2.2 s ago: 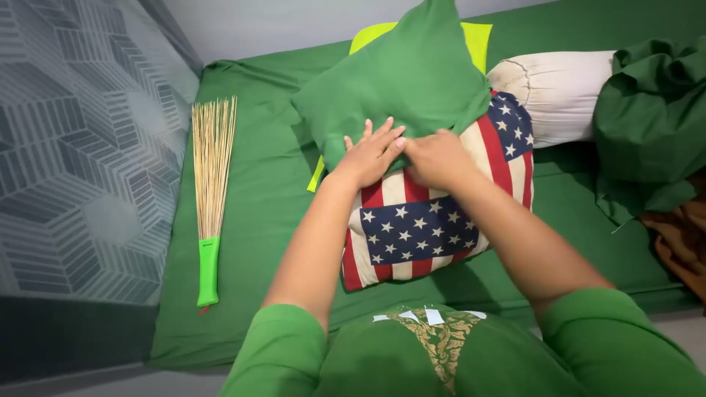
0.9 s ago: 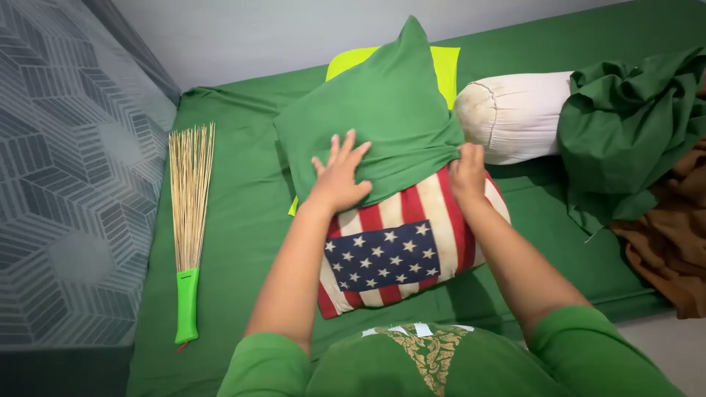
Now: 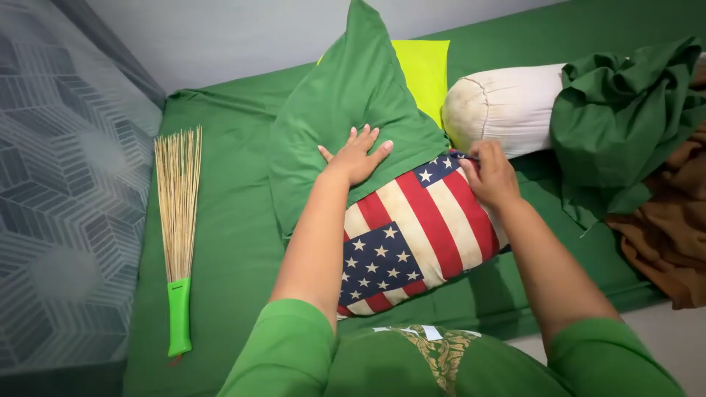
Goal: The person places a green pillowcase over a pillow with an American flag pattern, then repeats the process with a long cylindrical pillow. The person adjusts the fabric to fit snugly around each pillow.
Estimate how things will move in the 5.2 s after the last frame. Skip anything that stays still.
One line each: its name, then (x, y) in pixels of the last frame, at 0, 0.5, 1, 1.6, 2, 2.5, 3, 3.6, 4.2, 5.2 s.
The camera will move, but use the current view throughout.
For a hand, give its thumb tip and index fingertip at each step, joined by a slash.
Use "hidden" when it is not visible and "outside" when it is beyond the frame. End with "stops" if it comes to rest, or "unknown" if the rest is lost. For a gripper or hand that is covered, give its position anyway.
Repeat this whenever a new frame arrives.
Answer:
green rectangular pillowcase: (347, 121) (352, 122) (358, 129) (363, 149) (362, 143) (354, 145) (359, 151) (255, 150) (229, 208) (241, 210)
American flag pillow: (406, 226) (397, 234) (394, 233) (397, 258) (418, 247) (404, 248) (405, 248) (375, 233) (341, 189) (364, 220)
left hand: (389, 142)/(377, 132) (393, 202)/(400, 160) (325, 211)/(326, 201) (314, 239)/(315, 229) (355, 246)/(347, 247) (347, 267)/(339, 256) (332, 258)/(311, 235) (329, 221)/(353, 230) (386, 287)/(383, 276) (281, 252)/(276, 259)
right hand: (462, 162)/(471, 155) (423, 168)/(430, 161) (443, 179)/(439, 159) (404, 234)/(425, 231) (369, 252)/(342, 218) (402, 208)/(389, 206) (447, 183)/(479, 165) (356, 249)/(360, 228) (339, 263)/(317, 253) (339, 278)/(332, 268)

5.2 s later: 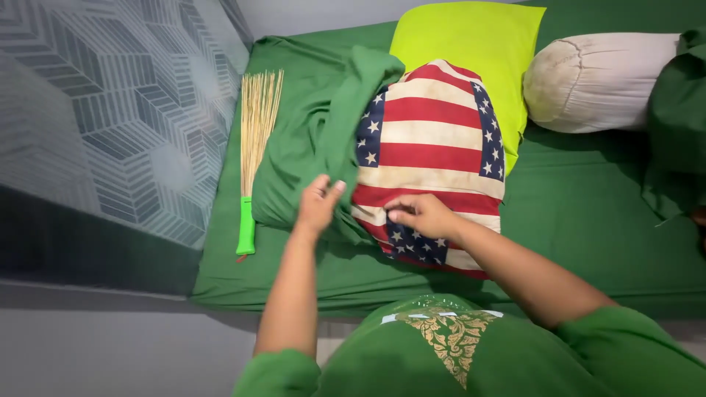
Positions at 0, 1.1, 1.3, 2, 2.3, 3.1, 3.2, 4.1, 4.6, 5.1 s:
green rectangular pillowcase: (314, 138) (364, 162) (371, 162) (382, 175) (399, 169) (396, 180) (394, 182) (380, 175) (375, 173) (353, 29)
American flag pillow: (425, 165) (472, 222) (483, 219) (463, 86) (470, 88) (502, 187) (502, 192) (484, 267) (476, 264) (420, 133)
left hand: (341, 185)/(335, 190) (405, 163)/(399, 135) (479, 219)/(494, 194) (391, 65)/(394, 61) (460, 54)/(440, 92) (452, 112)/(459, 116) (447, 106)/(444, 117) (403, 223)/(393, 213) (342, 217)/(343, 230) (351, 82)/(377, 35)
right hand: (391, 215)/(385, 206) (477, 143)/(473, 143) (469, 132)/(469, 126) (434, 110)/(433, 107) (456, 114)/(456, 111) (471, 142)/(461, 141) (460, 124)/(458, 114) (480, 155)/(485, 158) (465, 151)/(456, 162) (421, 178)/(403, 190)

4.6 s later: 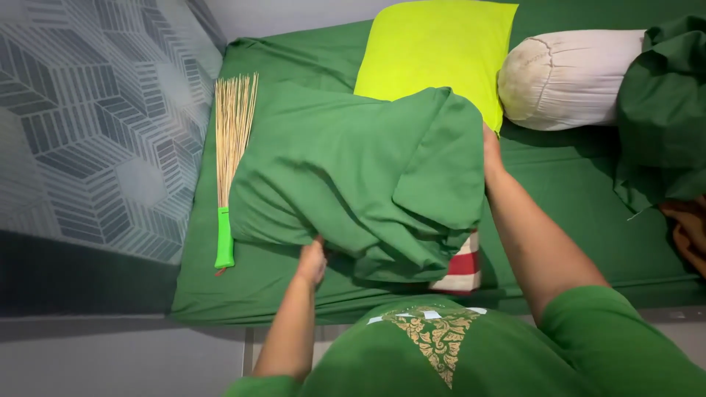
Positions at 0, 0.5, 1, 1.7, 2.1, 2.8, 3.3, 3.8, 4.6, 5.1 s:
green rectangular pillowcase: (359, 176) (326, 32) (384, 63) (372, 70) (354, 66) (363, 63) (356, 47) (348, 54) (353, 60) (363, 60)
American flag pillow: (463, 265) (401, 137) (507, 123) (500, 100) (486, 77) (476, 91) (468, 87) (437, 91) (443, 101) (449, 98)
left hand: (327, 224)/(328, 236) (322, 91)/(350, 38) (407, 194)/(416, 152) (410, 206)/(398, 187) (393, 193)/(397, 168) (418, 164)/(409, 163) (357, 145)/(351, 143) (390, 174)/(391, 173) (389, 177)/(388, 175) (468, 144)/(490, 126)
right hand: (449, 151)/(439, 162) (405, 180)/(388, 193) (415, 190)/(403, 200) (452, 157)/(446, 142) (426, 143)/(415, 124) (424, 188)/(418, 166) (450, 174)/(459, 144) (403, 168)/(399, 148) (422, 187)/(418, 173) (423, 175)/(425, 179)

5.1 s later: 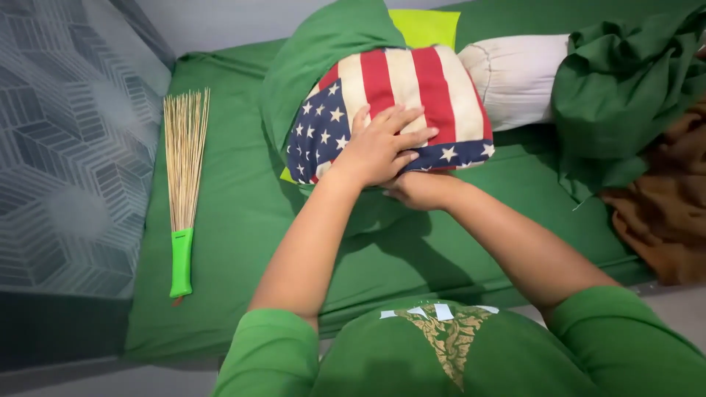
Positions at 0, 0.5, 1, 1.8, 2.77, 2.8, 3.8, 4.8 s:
green rectangular pillowcase: (303, 77) (350, 80) (366, 83) (382, 156) (381, 106) (383, 105) (384, 101) (374, 124)
American flag pillow: (392, 110) (382, 136) (391, 122) (379, 115) (371, 143) (373, 142) (370, 143) (356, 155)
left hand: (414, 154)/(433, 135) (398, 190)/(401, 184) (343, 206)/(331, 208) (314, 163)/(307, 167) (444, 151)/(432, 129) (446, 152)/(436, 122) (434, 177)/(434, 175) (421, 183)/(418, 168)
right hand: (375, 186)/(378, 190) (417, 202)/(433, 193) (452, 133)/(468, 135) (464, 118)/(475, 112) (555, 122)/(554, 94) (566, 122)/(564, 79) (478, 152)/(499, 165) (457, 101)/(464, 90)

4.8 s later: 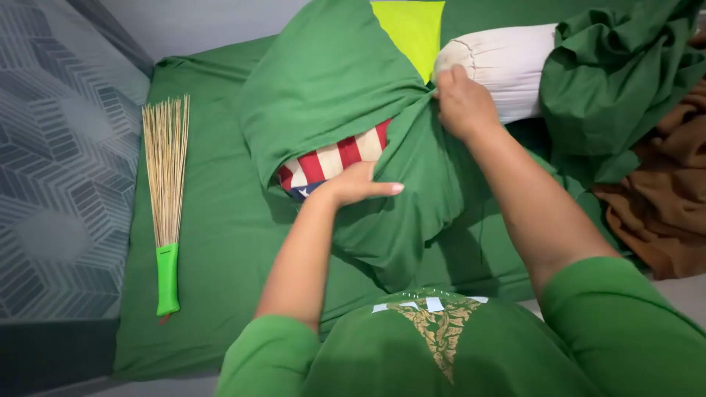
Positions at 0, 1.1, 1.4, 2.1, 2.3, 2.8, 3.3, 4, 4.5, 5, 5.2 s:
green rectangular pillowcase: (353, 127) (358, 140) (361, 143) (375, 77) (390, 101) (389, 101) (388, 102) (386, 106) (386, 110) (379, 108) (376, 113)
American flag pillow: (336, 160) (364, 109) (281, 179) (278, 46) (353, 50) (358, 64) (361, 79) (379, 75) (393, 94) (388, 108) (387, 95)
left hand: (401, 190)/(400, 171) (267, 151)/(257, 140) (289, 194)/(262, 180) (314, 85)/(275, 61) (334, 112)/(309, 90) (306, 153)/(306, 142) (344, 97)/(342, 103) (332, 68)/(330, 47) (348, 76)/(347, 74) (339, 143)/(341, 145) (338, 139)/(333, 128)
right hand: (439, 98)/(446, 86) (440, 111)/(445, 96) (415, 118)/(446, 86) (452, 79)/(458, 79) (464, 107)/(471, 109) (489, 87)/(495, 72) (413, 100)/(415, 87) (414, 99)/(415, 97) (407, 142)/(411, 133) (378, 165)/(388, 154) (389, 126)/(389, 119)

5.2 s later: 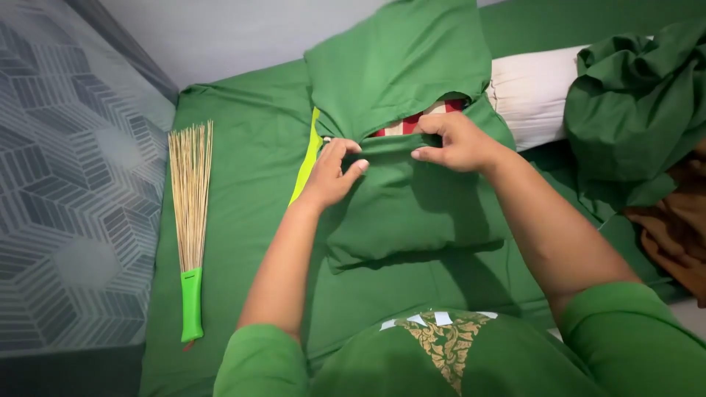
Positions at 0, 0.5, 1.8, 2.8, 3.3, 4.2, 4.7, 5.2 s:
green rectangular pillowcase: (403, 141) (408, 136) (408, 140) (400, 141) (408, 133) (415, 119) stops
American flag pillow: (414, 124) (414, 121) (326, 133) (353, 127) (337, 114) (405, 70) stops
crumpled green bolster cover: (638, 112) (638, 112) (638, 112) (638, 112) (638, 112) (572, 150) (569, 197) (544, 198)
left hand: (364, 166)/(359, 155) (385, 158)/(381, 126) (319, 125)/(326, 118) (339, 155)/(340, 152) (355, 175)/(341, 151) (474, 223)/(488, 195) (491, 235)/(499, 230) (509, 226)/(517, 197)
right hand: (417, 154)/(417, 147) (427, 118)/(432, 119) (411, 175)/(407, 145) (456, 140)/(456, 126) (472, 157)/(486, 137) (507, 204)/(496, 205) (543, 230)/(532, 219) (570, 188)/(574, 164)

